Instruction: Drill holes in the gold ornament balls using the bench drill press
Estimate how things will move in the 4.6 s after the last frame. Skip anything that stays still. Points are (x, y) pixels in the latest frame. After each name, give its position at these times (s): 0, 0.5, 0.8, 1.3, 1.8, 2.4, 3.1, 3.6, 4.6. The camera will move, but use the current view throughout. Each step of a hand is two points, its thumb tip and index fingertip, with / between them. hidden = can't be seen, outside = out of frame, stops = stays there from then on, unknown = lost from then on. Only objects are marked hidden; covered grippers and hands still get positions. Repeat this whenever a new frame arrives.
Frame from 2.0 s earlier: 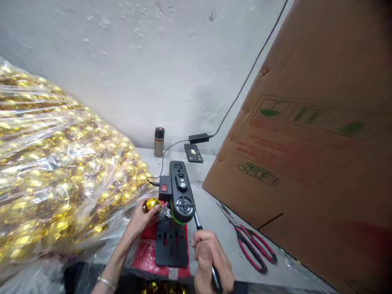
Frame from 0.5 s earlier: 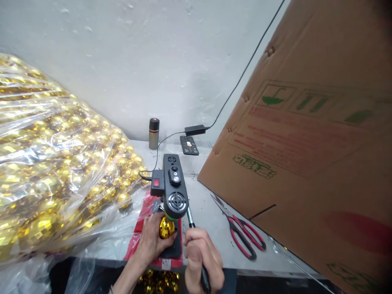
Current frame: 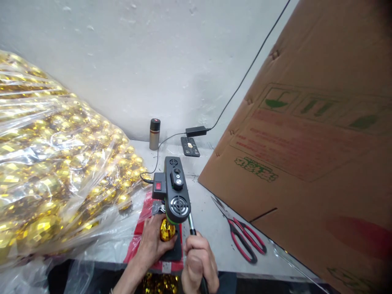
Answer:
gold ornament ball: (168, 229) (167, 230) (167, 231) (166, 231) (164, 233) (146, 284) hidden hidden hidden
gold ornament ball: (124, 203) (124, 203) (124, 203) (124, 203) (124, 203) (124, 203) (143, 216) (161, 225) (168, 231)
left hand: (171, 235)/(169, 219) (171, 235)/(169, 220) (172, 235)/(169, 221) (172, 234)/(169, 222) (173, 235)/(170, 219) (114, 205)/(115, 203) (150, 216)/(146, 204) (164, 226)/(160, 212) (170, 237)/(169, 220)
right hand: (198, 253)/(184, 262) (195, 256)/(182, 262) (193, 256)/(182, 261) (195, 257)/(184, 264) (190, 255)/(182, 260) (197, 241)/(188, 263) (195, 241)/(187, 262) (197, 245)/(187, 264) (197, 253)/(184, 262)

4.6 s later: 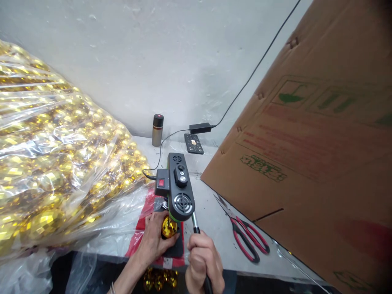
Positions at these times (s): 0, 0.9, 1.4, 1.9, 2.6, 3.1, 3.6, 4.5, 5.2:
drill press feed lever: (201, 252) (200, 251) (200, 251) (198, 240) (200, 243) (202, 247) (202, 250) (209, 249) (207, 249)
gold ornament ball: hidden hidden hidden hidden hidden hidden (137, 191) (166, 224) (164, 225)
left hand: (172, 233)/(171, 216) (172, 233)/(170, 219) (172, 233)/(170, 219) (173, 234)/(172, 216) (174, 238)/(170, 216) (120, 199)/(127, 192) (140, 191)/(140, 189) (167, 232)/(166, 214) (167, 233)/(167, 215)

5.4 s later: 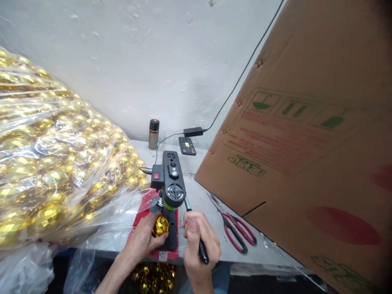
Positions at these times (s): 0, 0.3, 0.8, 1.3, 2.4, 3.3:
drill press feed lever: (195, 229) (195, 230) (194, 231) (194, 233) (191, 236) (191, 236)
right hand: (191, 219)/(182, 237) (191, 220)/(183, 237) (190, 222)/(181, 236) (190, 228)/(180, 242) (190, 237)/(178, 246) (189, 238)/(178, 246)

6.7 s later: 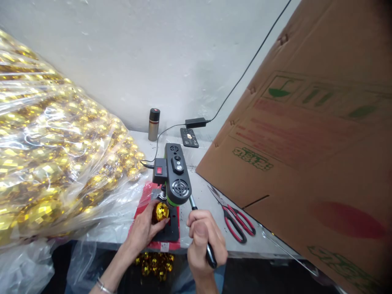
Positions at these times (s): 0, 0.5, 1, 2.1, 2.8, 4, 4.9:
gold ornament ball: hidden hidden hidden hidden hidden (136, 179) (163, 212)
left hand: (164, 218)/(161, 203) (169, 221)/(167, 207) (167, 222)/(167, 208) (169, 221)/(167, 207) (171, 223)/(169, 205) (139, 181)/(138, 175) (166, 217)/(162, 202)
right hand: (194, 222)/(186, 238) (196, 226)/(185, 240) (193, 234)/(182, 242) (192, 237)/(182, 241) unknown

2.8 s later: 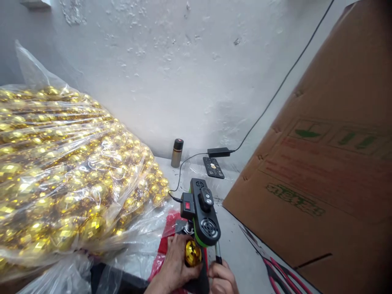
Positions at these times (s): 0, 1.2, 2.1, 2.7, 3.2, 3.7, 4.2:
drill press feed lever: hidden (234, 274) (240, 278) (232, 284) stops
gold ornament ball: hidden (160, 206) (187, 250) (190, 255) stops
left hand: (197, 268)/(193, 243) (163, 208)/(162, 201) (192, 258)/(186, 237) (194, 265)/(191, 246) stops

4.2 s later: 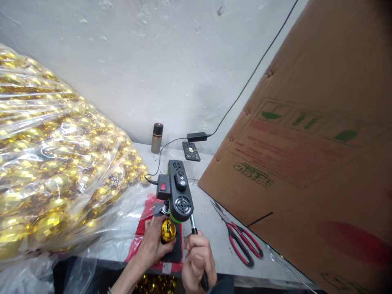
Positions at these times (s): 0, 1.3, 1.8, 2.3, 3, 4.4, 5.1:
drill press feed lever: (198, 251) hidden hidden (202, 244) (203, 249) (198, 249) (199, 249)
gold ornament ball: hidden hidden hidden (144, 208) (162, 228) (169, 232) (169, 232)
left hand: (170, 238)/(170, 222) (142, 209)/(147, 211) unknown

